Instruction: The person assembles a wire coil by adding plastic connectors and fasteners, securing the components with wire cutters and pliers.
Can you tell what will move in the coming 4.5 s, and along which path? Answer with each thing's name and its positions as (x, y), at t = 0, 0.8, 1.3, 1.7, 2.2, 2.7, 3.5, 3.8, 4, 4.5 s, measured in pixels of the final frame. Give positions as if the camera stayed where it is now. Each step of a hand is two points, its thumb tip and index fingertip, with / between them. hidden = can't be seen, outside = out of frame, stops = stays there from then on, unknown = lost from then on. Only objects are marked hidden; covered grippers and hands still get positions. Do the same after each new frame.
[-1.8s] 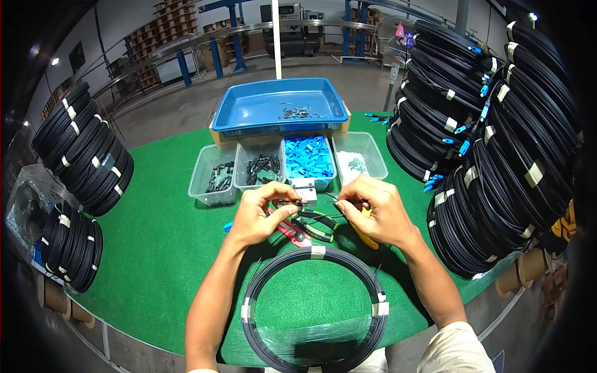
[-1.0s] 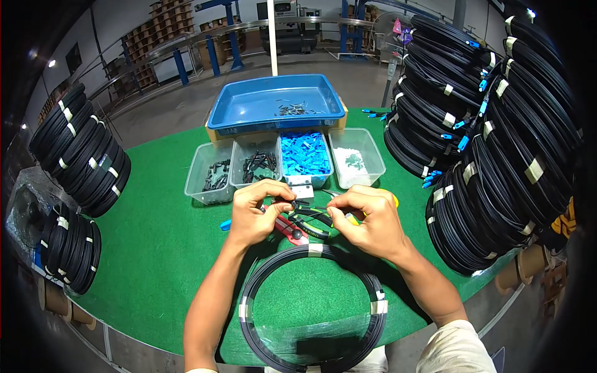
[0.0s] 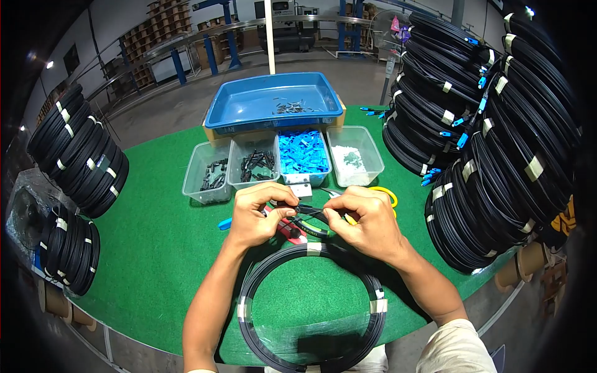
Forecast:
black connector body: (297, 208) (304, 212) (305, 211) (307, 208) (304, 204) (302, 205) (309, 203) (312, 210) (320, 202) (326, 215)
left hand: (291, 211)/(292, 203) (297, 213)/(296, 207) (296, 213)/(297, 207) (302, 215)/(295, 204) (303, 209)/(301, 195) (306, 211)/(303, 199) (312, 209)/(308, 201) (316, 214)/(313, 209) (316, 208)/(314, 199) (313, 218)/(315, 210)
right hand: (331, 214)/(332, 211) (330, 215)/(332, 212) (330, 214)/(327, 210) (330, 215)/(325, 208) (333, 213)/(326, 202) (333, 213)/(326, 203) (342, 204)/(337, 195) (344, 208)/(335, 202) (342, 200)/(336, 195) (342, 218)/(340, 209)

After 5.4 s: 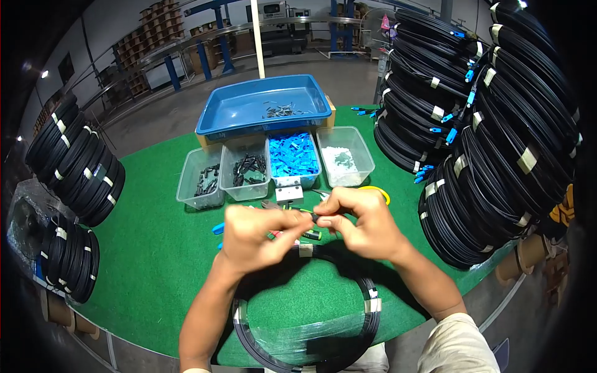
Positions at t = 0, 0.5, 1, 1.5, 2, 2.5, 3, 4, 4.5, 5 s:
black connector body: (314, 217) (312, 216) (315, 215) (318, 218) (324, 225) (324, 229) (324, 229) (323, 231) (322, 227) (321, 226)
left hand: (303, 226)/(303, 216) (301, 218)/(303, 212) (304, 219)/(304, 214) (309, 232)/(310, 224) (316, 237)/(314, 233) (310, 240)/(319, 231) (314, 240)/(316, 235) (313, 241)/(312, 240) (314, 242)/(312, 233) (314, 234)/(313, 228)
right hand: (325, 223)/(325, 217) (325, 217)/(325, 212) (329, 218)/(326, 211) (328, 220)/(322, 209) (330, 223)/(325, 214) (329, 230)/(323, 225) (329, 228)/(325, 225) (328, 229)/(325, 228) (337, 229)/(326, 219) (336, 234)/(327, 217)

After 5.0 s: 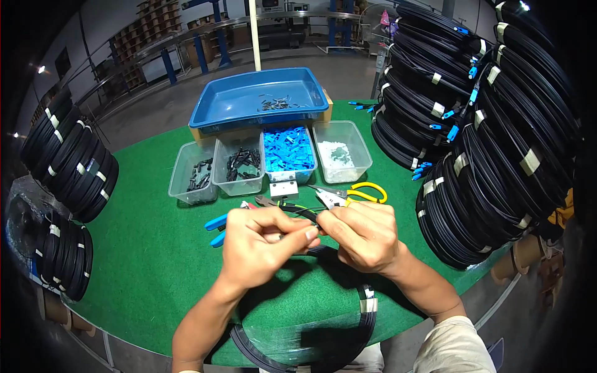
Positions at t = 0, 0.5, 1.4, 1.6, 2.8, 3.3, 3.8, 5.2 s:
black connector body: (316, 225) (310, 219) (315, 227) (316, 221) (296, 212) (294, 211) (302, 223) (322, 183)
left hand: (309, 233)/(309, 227) (306, 228)/(303, 222) (304, 239)/(304, 233) (303, 231)/(308, 213) (286, 212)/(289, 193) (290, 216)/(288, 196) (294, 223)/(295, 215) (289, 142)/(295, 132)
right hand: (332, 232)/(323, 215) (328, 228)/(322, 213) (329, 231)/(320, 219) (324, 224)/(323, 218) (347, 227)/(301, 209) (341, 232)/(301, 210) (337, 243)/(310, 221) (333, 184)/(333, 179)

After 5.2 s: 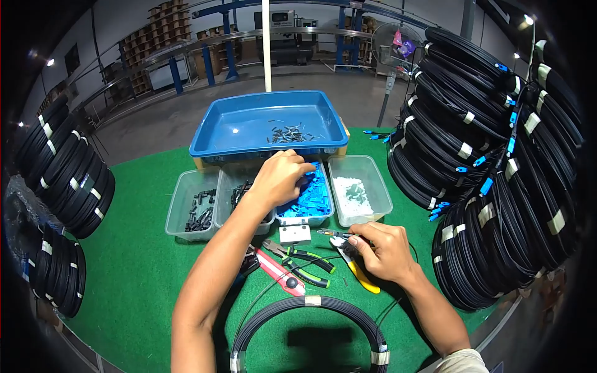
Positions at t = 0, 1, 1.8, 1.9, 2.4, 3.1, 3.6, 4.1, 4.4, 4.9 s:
black connector body: (341, 236) (339, 255) (331, 265) (332, 267) (336, 282) (335, 268) (395, 204) stops
blue connector housing: hidden (298, 258) (309, 268) (310, 274) (315, 289) (316, 270) (384, 196) stops
left hand: (302, 181)/(310, 170) (299, 266)/(290, 251) (314, 276)/(306, 267) (314, 278)/(309, 269) (319, 291)/(314, 285) (311, 280)/(310, 256) (349, 190)/(353, 184) (350, 192)/(357, 192) stops
right hand: (354, 238)/(353, 231) (356, 262)/(357, 253) (346, 269)/(347, 261) (345, 270)/(347, 262) (355, 274)/(347, 272) (348, 267)/(349, 262) (403, 209)/(402, 210) stops

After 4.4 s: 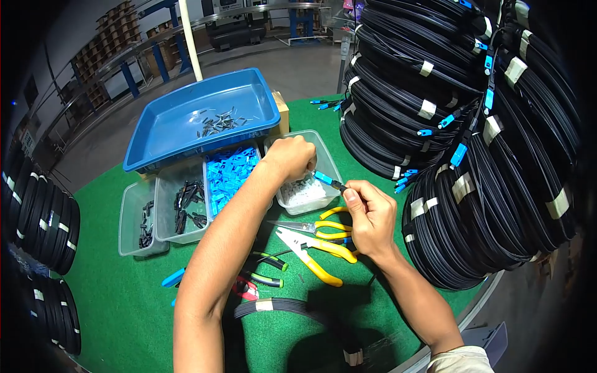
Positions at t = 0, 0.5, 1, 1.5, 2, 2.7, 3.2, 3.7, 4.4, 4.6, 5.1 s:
black connector body: (338, 186) (337, 186) (333, 190) (279, 246) (268, 268) (267, 272) (265, 274) (266, 278) (266, 284) (267, 287) (265, 259)
blue connector housing: (323, 177) (323, 178) (316, 183) (260, 248) (247, 271) (245, 274) (244, 276) (247, 282) (248, 292) (250, 295) (247, 264)
small white dust cap: hidden hidden (295, 162) (217, 258) (226, 276) (231, 278) (231, 277) (236, 285) (237, 297) (239, 300) (236, 267)
left hand: (297, 171)/(307, 170) (296, 169)/(305, 167) (289, 162)/(291, 161) (212, 268)/(205, 243) (221, 282)/(201, 245) (225, 282)/(212, 253) (226, 282)/(221, 260) (229, 287)/(231, 275) (226, 288)/(224, 281) (228, 289)/(226, 289) (218, 293)/(210, 279)
right hand: (347, 190)/(348, 193) (348, 190)/(348, 192) (342, 196)/(343, 197) (293, 246)/(295, 242) (280, 271)/(287, 264) (280, 274)/(285, 268) (279, 277)/(284, 270) (279, 279)/(284, 273) (277, 285)/(278, 279) (277, 287)/(278, 281) (288, 257)/(277, 247)

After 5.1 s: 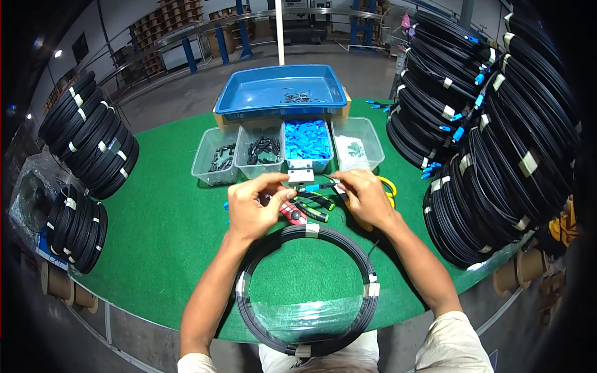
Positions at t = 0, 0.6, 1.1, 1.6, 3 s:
taped black cable coil: (307, 290) (307, 289) (306, 299) (269, 296) (271, 297)
black connector body: (326, 186) (296, 185) hidden hidden hidden
blue connector housing: (312, 187) (282, 186) hidden hidden hidden
left hand: (291, 194)/(289, 182) (390, 310)/(375, 280) (378, 314)/(378, 287) (210, 303)/(217, 227) (212, 301)/(202, 270)
right hand: (342, 187)/(336, 178) (336, 186)/(318, 180) (388, 210)/(385, 203) (345, 243)/(343, 232) (349, 189)/(327, 199)

